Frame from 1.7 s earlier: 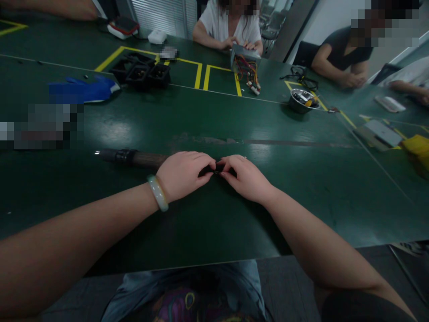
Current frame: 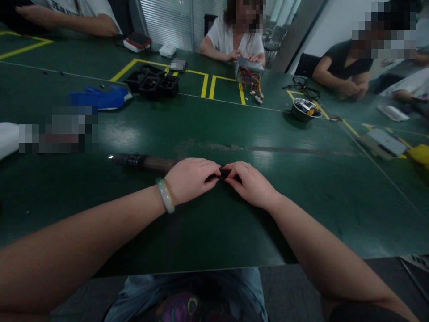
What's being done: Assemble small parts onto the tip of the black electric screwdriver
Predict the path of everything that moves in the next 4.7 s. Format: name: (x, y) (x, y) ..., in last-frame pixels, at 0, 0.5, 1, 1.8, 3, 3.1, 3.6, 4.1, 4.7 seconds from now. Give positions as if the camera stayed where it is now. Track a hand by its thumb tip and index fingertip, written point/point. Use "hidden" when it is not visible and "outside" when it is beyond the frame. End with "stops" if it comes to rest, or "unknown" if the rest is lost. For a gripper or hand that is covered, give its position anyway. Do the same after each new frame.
black corded electric screwdriver: (167, 166) (167, 166) (168, 166) (167, 166) (330, 165) (331, 165) (329, 164) (280, 161) (180, 156)
left hand: (217, 180)/(220, 175) (217, 180)/(220, 176) (218, 180)/(220, 176) (221, 182)/(224, 170) (221, 211)/(227, 211) (221, 211)/(226, 210) (221, 211)/(225, 211) (222, 210)/(229, 210) (208, 172)/(221, 144)
right hand: (228, 181)/(230, 181) (226, 179)/(229, 179) (224, 178)/(229, 179) (225, 175)/(229, 177) (365, 192)/(367, 196) (368, 192)/(366, 195) (357, 176)/(362, 172) unknown

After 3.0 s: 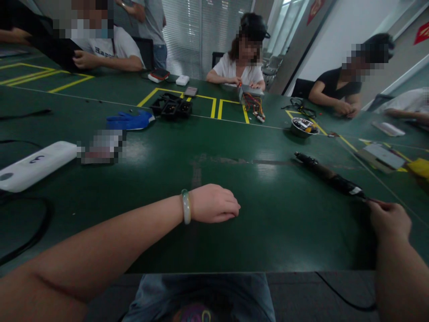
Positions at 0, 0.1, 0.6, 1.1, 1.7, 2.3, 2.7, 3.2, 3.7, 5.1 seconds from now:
black corded electric screwdriver: (331, 177) (332, 177) (330, 176) (283, 173) (197, 168) (188, 172) (189, 175) (185, 174) (181, 171) (182, 172)
left hand: (234, 216)/(238, 217) (234, 216)/(238, 216) (233, 216)/(237, 216) (234, 216)/(239, 216) (221, 182)/(232, 159) (228, 184)/(232, 166) (230, 191)/(228, 181) (228, 188)/(225, 181) (225, 180)/(221, 173) (222, 180)/(223, 176)
right hand: (368, 203)/(370, 207) (370, 203)/(369, 206) (357, 188)/(362, 184) unknown

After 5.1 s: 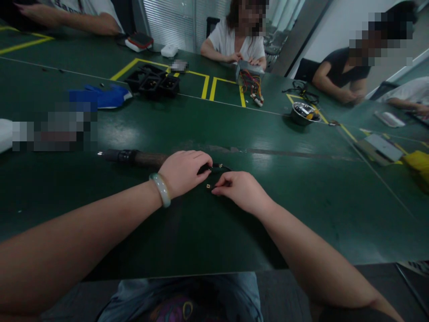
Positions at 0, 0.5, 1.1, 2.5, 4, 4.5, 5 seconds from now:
black corded electric screwdriver: (160, 161) (159, 160) (159, 161) (178, 160) hidden (306, 157) (199, 158)
left hand: (209, 171)/(210, 166) (209, 170)/(211, 166) (210, 171)/(210, 168) (212, 221)/(208, 216) (215, 219)/(211, 212) (217, 218)/(213, 212) (217, 174)/(224, 154)
right hand: (215, 192)/(217, 192) (218, 174)/(224, 176) (217, 173)/(221, 176) (232, 166)/(235, 168) unknown

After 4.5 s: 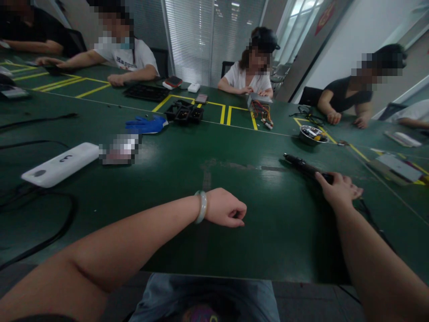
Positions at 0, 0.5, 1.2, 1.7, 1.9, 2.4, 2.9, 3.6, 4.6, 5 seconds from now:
black corded electric screwdriver: (318, 174) (225, 173) (208, 181) (204, 181) (205, 180) (201, 182) (198, 183) stops
left hand: (242, 225)/(237, 220) (243, 186)/(248, 170) (238, 190)/(243, 176) (236, 190)/(245, 180) (239, 190)/(247, 181) (234, 191)/(241, 182) (235, 192)/(239, 186) (236, 192)/(239, 187) (237, 191)/(242, 186) (237, 191)/(243, 186)
right hand: (318, 175)/(328, 175) (237, 176)/(239, 168) (264, 197)/(267, 193) (253, 193)/(258, 194) (252, 190)/(257, 191) (249, 194)/(254, 194) (246, 195)/(252, 195) (246, 192)/(250, 191) stops

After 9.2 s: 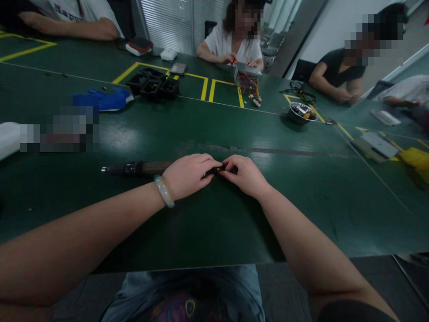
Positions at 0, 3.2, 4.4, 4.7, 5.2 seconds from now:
black corded electric screwdriver: (164, 168) (295, 152) (168, 173) (161, 173) (160, 172)
left hand: (213, 175)/(222, 165) (216, 211)/(220, 210) (213, 176)/(218, 159) (211, 180)/(212, 169) (216, 176)/(216, 174)
right hand: (221, 173)/(227, 174) (303, 156)/(307, 151) (243, 185)/(251, 181) (238, 180)/(241, 180) (234, 174)/(238, 172)

